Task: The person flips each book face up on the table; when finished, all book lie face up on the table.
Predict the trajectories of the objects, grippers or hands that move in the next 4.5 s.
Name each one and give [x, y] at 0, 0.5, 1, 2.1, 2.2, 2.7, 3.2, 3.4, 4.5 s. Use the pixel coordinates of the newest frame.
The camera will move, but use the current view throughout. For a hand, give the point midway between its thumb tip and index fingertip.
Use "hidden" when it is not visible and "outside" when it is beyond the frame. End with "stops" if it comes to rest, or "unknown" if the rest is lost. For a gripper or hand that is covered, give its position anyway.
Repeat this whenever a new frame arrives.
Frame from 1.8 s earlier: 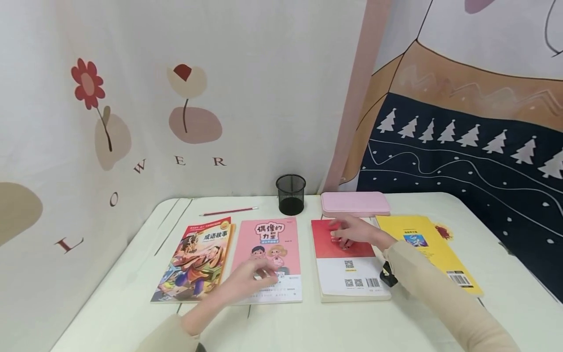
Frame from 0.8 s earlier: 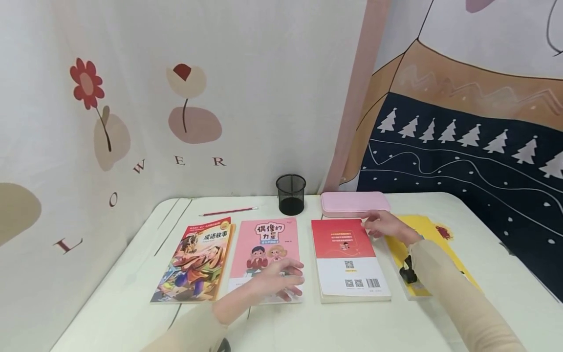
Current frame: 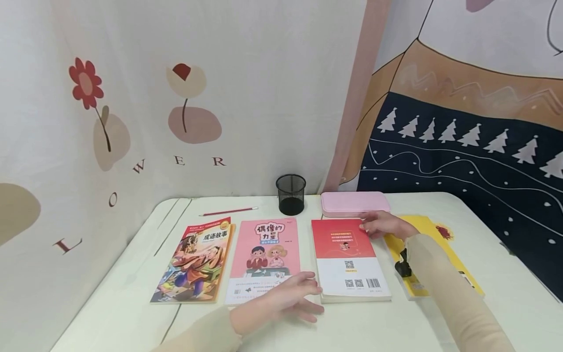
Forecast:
red and white book: [348, 258] [349, 258] [349, 257] [353, 256] [353, 256] [352, 253] [351, 248] [352, 246] [356, 245]
left hand: [311, 284] [315, 288] [315, 289] [320, 293] [320, 292] [315, 285] [311, 272] [313, 275] [319, 282]
right hand: [352, 223] [352, 224] [357, 220] [362, 216] [362, 216] [365, 213] [366, 205] [366, 202] [364, 194]

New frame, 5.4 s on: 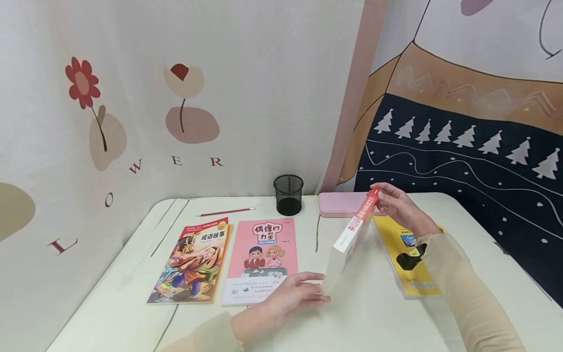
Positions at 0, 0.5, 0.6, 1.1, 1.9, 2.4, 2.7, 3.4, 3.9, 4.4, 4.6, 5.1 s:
red and white book: [350, 242] [344, 243] [342, 242] [340, 240] [339, 249] [339, 257] stops
left hand: [316, 284] [316, 285] [317, 284] [309, 274] [315, 287] [338, 311] [348, 318] [343, 316] [306, 277] [300, 277] [299, 279] [300, 284]
right hand: [367, 190] [360, 191] [358, 192] [361, 195] [338, 203] [324, 209] [317, 213] [318, 213] [350, 220] [362, 232] [359, 233] [353, 231]

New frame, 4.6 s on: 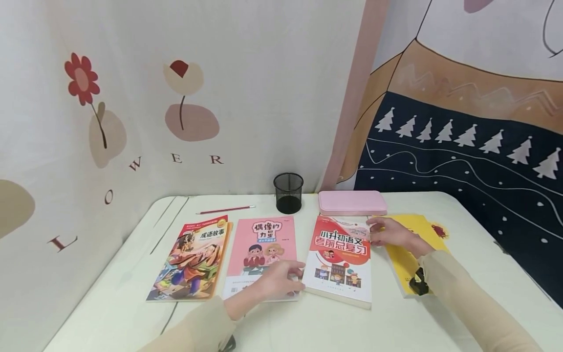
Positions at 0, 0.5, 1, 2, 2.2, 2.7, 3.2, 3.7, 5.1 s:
left hand: [299, 278] [300, 283] [302, 286] [306, 269] [315, 271] [343, 279] [377, 290] [395, 281] [413, 289]
right hand: [359, 232] [353, 230] [349, 227] [374, 222] [385, 221] [409, 220] [416, 221] [416, 221] unknown

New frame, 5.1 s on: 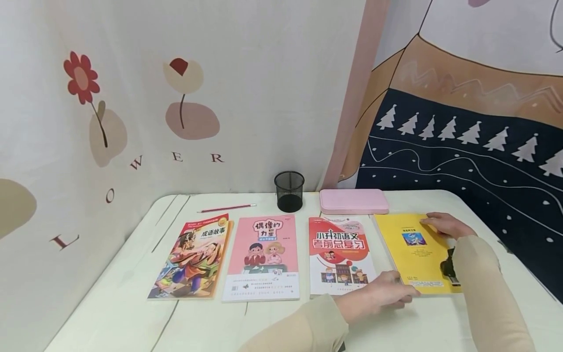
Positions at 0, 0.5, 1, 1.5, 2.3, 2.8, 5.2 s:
yellow book: [423, 252] [423, 252] [423, 248] [425, 246] [431, 239] [427, 235] [428, 228]
left hand: [414, 289] [414, 292] [414, 292] [408, 283] [400, 278] [389, 256] [390, 268]

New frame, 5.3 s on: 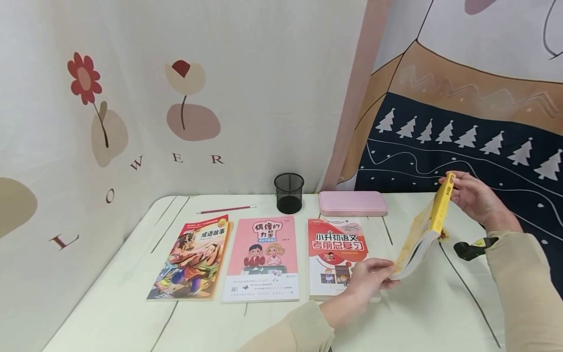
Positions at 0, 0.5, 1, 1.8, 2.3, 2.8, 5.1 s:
yellow book: [426, 229] [421, 228] [417, 232] [424, 245] [432, 254] [428, 259] [425, 262]
left hand: [389, 268] [394, 270] [387, 266] [404, 280] [433, 303] [434, 314] [392, 286]
right hand: [442, 178] [442, 178] [440, 187] [428, 193] [413, 201] [397, 212] [431, 234]

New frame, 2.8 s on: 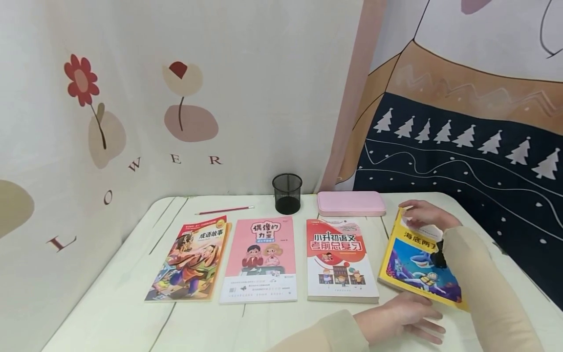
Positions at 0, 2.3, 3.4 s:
left hand: [432, 315] [390, 286] [370, 285]
right hand: [395, 212] [430, 234] [425, 233]

